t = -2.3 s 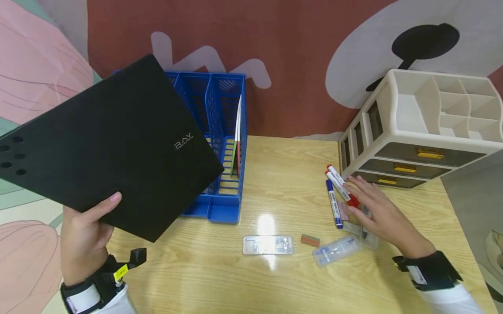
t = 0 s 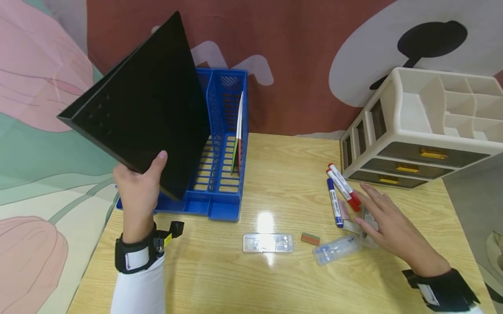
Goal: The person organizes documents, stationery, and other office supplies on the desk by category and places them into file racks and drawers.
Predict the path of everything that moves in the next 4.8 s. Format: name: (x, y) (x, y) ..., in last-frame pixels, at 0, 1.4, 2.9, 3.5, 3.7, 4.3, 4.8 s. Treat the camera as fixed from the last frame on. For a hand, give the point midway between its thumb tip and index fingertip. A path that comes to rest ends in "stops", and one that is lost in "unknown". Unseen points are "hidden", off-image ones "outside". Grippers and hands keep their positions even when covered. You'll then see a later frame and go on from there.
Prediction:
black laptop: (149, 113) (171, 108) (190, 126) (194, 126) (194, 126) (194, 129) (193, 131)
left hand: (159, 147) (183, 141) (202, 159) (204, 162) (204, 163) (188, 170) (211, 207)
right hand: (357, 209) (361, 213) (363, 214) (368, 214) (367, 214) (368, 215) (359, 228)

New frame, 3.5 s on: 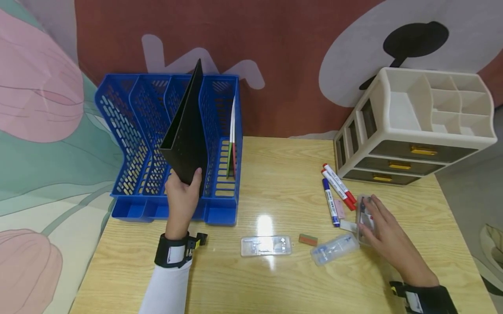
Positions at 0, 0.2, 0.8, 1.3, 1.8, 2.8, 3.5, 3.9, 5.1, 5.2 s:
flat clear plastic case: (266, 246) (266, 246) (266, 246) (266, 246) (269, 245) (275, 242) (277, 226) (276, 214) (269, 194) (270, 194)
bluish clear plastic case: (335, 249) (335, 249) (335, 249) (334, 250) (335, 250) (328, 247) (314, 240) (308, 235) (297, 227) (297, 228)
clear compass case with white label: (365, 219) (365, 219) (365, 219) (365, 220) (365, 218) (354, 212) (337, 203) (330, 197) (318, 189) (318, 189)
orange and grey eraser: (308, 240) (308, 240) (308, 240) (308, 240) (308, 240) (306, 240) (300, 228) (296, 223) (286, 219) (287, 219)
white eraser: (348, 226) (348, 226) (348, 226) (348, 226) (347, 226) (339, 222) (324, 214) (317, 208) (306, 202) (307, 202)
pink eraser: (340, 209) (340, 209) (340, 209) (340, 209) (339, 209) (333, 207) (317, 199) (312, 194) (302, 190) (302, 190)
blue marker: (331, 202) (331, 202) (331, 202) (331, 202) (331, 202) (323, 201) (308, 194) (302, 190) (289, 186) (290, 187)
red marker: (338, 190) (338, 190) (338, 190) (338, 190) (338, 190) (329, 186) (312, 179) (306, 174) (294, 167) (295, 168)
red marker: (340, 183) (340, 183) (340, 183) (340, 183) (340, 183) (333, 178) (318, 171) (312, 166) (302, 159) (303, 159)
left hand: (198, 167) (199, 168) (183, 176) (206, 212) (270, 244) (273, 242) (274, 227) (272, 215) (271, 199) (270, 199)
right hand: (363, 212) (363, 212) (363, 214) (356, 227) (349, 236) (341, 229) (325, 220) (319, 214) (307, 205) (309, 204)

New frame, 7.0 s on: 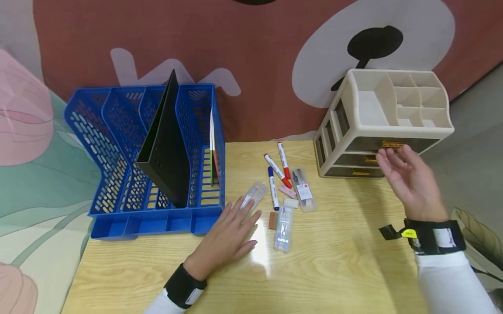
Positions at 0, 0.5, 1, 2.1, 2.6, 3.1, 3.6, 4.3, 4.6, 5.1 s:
translucent drawer with gold handle: (392, 144) (392, 144) hidden hidden (403, 169) stops
left hand: (261, 228) (254, 232) (252, 233) (250, 232) (249, 231) (251, 229) (256, 224) (265, 221) stops

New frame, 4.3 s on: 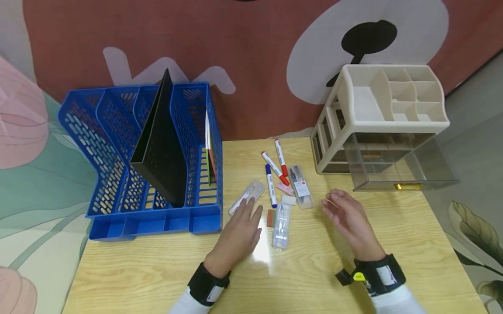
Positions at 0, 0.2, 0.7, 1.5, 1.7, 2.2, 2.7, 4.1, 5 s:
blue marker: (271, 186) (271, 186) (271, 186) (270, 186) (270, 186) (265, 183) (259, 193) (266, 204) (319, 199)
left hand: (263, 219) (265, 222) (263, 221) (262, 216) (261, 215) (260, 200) (259, 198) (257, 197) (249, 206)
right hand: (334, 194) (311, 187) (276, 180) (268, 183) (268, 181) (265, 177) (264, 183) (275, 210) (327, 210)

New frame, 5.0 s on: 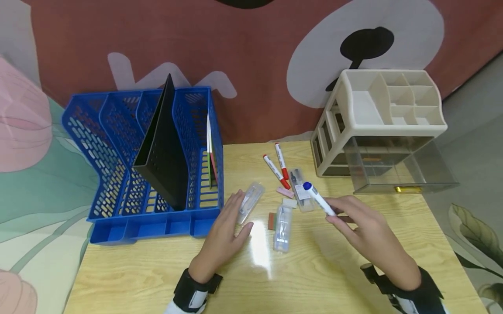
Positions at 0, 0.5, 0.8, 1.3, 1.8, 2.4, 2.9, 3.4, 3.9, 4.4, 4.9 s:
blue marker: (321, 201) (372, 180) (385, 165) (390, 157) (382, 151) (372, 157) (364, 160) (359, 163) stops
left hand: (250, 209) (252, 218) (255, 224) (253, 230) (251, 235) (248, 235) (246, 233) (245, 232) (243, 231) (245, 228) (250, 225)
right hand: (329, 212) (381, 191) (395, 174) (402, 163) (393, 159) (378, 161) (365, 166) (366, 164) (370, 158) (329, 179) (305, 180)

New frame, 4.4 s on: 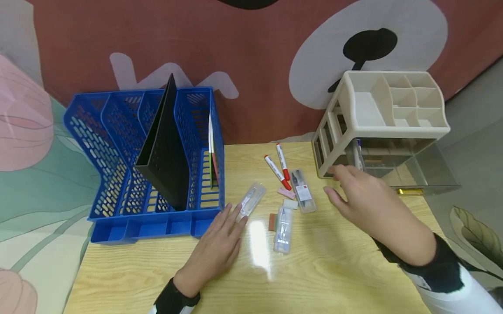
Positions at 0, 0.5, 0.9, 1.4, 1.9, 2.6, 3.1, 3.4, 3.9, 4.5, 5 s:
red marker: (277, 172) (277, 172) (277, 172) (277, 172) (273, 168) (268, 162) (266, 169) (268, 167) (276, 167) (291, 176) (312, 179)
red marker: (283, 162) (283, 162) (283, 162) (283, 162) (283, 162) (276, 154) (279, 157) stops
left hand: (246, 229) (251, 226) (260, 224) (265, 217) (268, 216) (263, 210) unknown
right hand: (331, 181) (307, 181) (297, 174) (285, 172) (277, 173) (277, 172) (273, 176) (274, 172) (279, 175) (297, 182) (322, 184)

